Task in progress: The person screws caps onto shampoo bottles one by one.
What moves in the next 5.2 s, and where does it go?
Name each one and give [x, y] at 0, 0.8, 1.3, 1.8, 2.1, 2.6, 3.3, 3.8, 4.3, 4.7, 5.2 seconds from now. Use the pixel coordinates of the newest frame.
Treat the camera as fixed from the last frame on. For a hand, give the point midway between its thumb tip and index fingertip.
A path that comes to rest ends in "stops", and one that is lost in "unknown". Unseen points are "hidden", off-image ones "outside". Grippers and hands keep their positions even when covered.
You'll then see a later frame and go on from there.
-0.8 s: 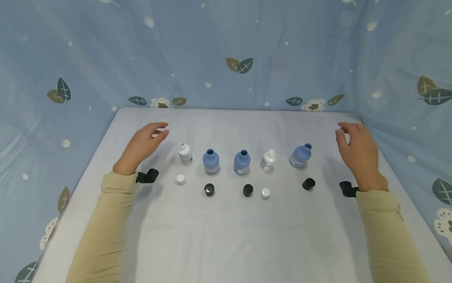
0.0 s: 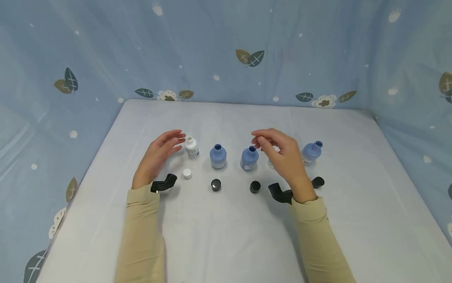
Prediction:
small white bottle cap: [186, 174] [186, 174] [186, 174] [185, 174] [186, 174] [185, 166] [184, 156] [187, 145] [183, 140] [181, 143] [182, 144]
left hand: [175, 135] [186, 143] [185, 145] [186, 147] stops
right hand: [256, 138] [187, 147] [184, 166] [181, 174] [183, 175] [181, 168] [179, 157] [182, 146] [179, 139] stops

